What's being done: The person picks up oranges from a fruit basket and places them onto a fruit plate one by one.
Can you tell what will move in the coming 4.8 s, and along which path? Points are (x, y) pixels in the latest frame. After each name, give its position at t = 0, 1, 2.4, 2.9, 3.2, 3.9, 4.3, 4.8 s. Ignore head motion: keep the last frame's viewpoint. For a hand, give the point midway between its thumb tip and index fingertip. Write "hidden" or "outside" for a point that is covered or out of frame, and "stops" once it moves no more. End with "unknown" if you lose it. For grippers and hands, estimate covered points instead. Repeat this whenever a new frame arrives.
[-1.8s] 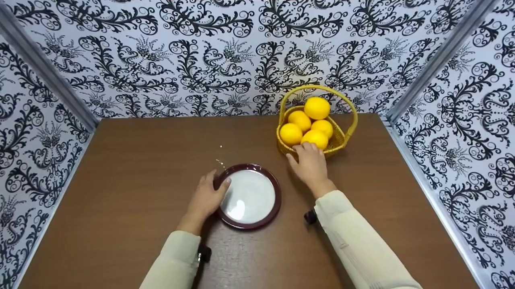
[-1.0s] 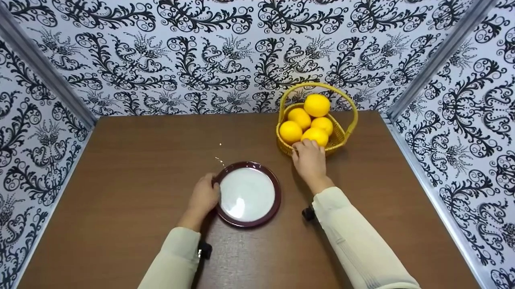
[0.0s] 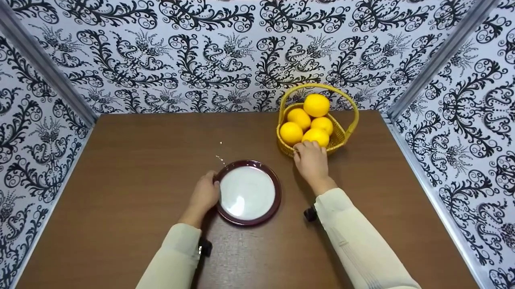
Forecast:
yellow wicker basket: (314, 128) (317, 135) (320, 151) (320, 153) stops
right hand: (296, 152) (298, 161) (301, 180) (302, 183) stops

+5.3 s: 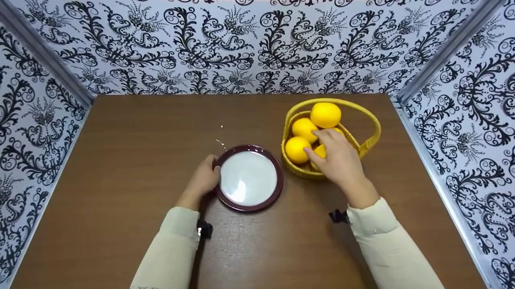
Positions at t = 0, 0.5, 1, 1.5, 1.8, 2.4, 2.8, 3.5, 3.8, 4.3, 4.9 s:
orange: (326, 115) (326, 115) (326, 115) (326, 115) (324, 112) (324, 113) (324, 114) (323, 115) (322, 116) (318, 122) (310, 131)
right hand: (310, 143) (312, 119) (320, 103) (321, 102) (322, 104) (324, 109) (325, 111) (325, 113) (323, 115) (317, 121) (309, 131)

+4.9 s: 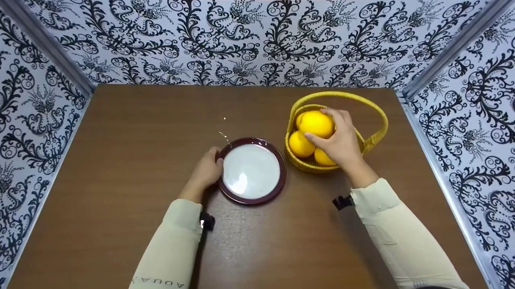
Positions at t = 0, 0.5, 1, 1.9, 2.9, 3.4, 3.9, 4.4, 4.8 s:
orange: (316, 125) (307, 135) (294, 142) (267, 162) (249, 184) (245, 187) stops
right hand: (315, 125) (306, 134) (294, 142) (265, 164) (245, 186) (240, 189) (242, 189) (242, 188) (244, 185)

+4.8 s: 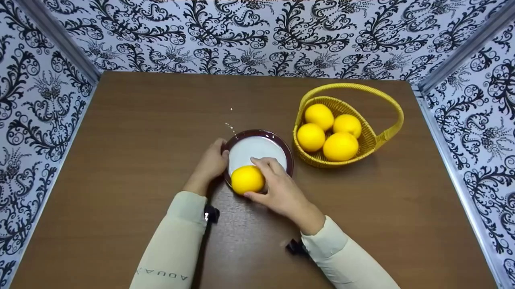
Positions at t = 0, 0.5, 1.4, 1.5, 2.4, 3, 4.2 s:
right hand: (250, 179) (266, 165) (320, 136) (326, 135) (346, 131) (340, 139) (339, 142)

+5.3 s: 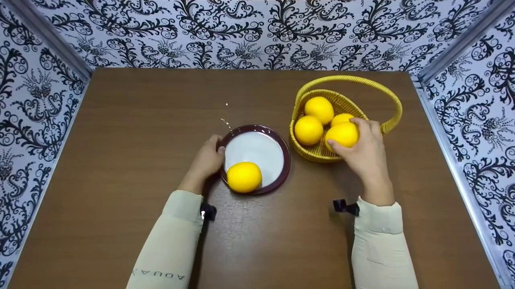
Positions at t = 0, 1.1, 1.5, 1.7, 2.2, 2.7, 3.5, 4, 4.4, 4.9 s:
orange: (342, 136) (327, 138) (316, 141) (309, 143) (298, 149) (285, 156) (274, 164) (273, 164) (273, 168) (273, 169)
right hand: (342, 133) (326, 136) (314, 140) (308, 143) (295, 148) (282, 156) (271, 166) (270, 166) stops

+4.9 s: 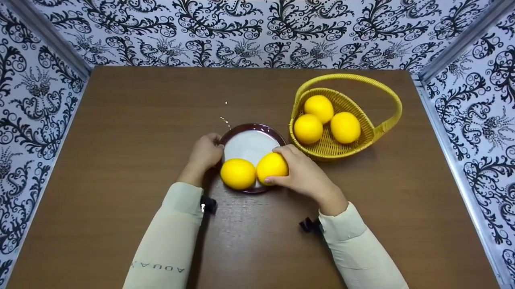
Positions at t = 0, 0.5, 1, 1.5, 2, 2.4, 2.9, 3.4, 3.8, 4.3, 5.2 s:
right hand: (270, 169) (271, 167) (272, 166) (276, 160) (289, 146) (301, 134) (311, 127) stops

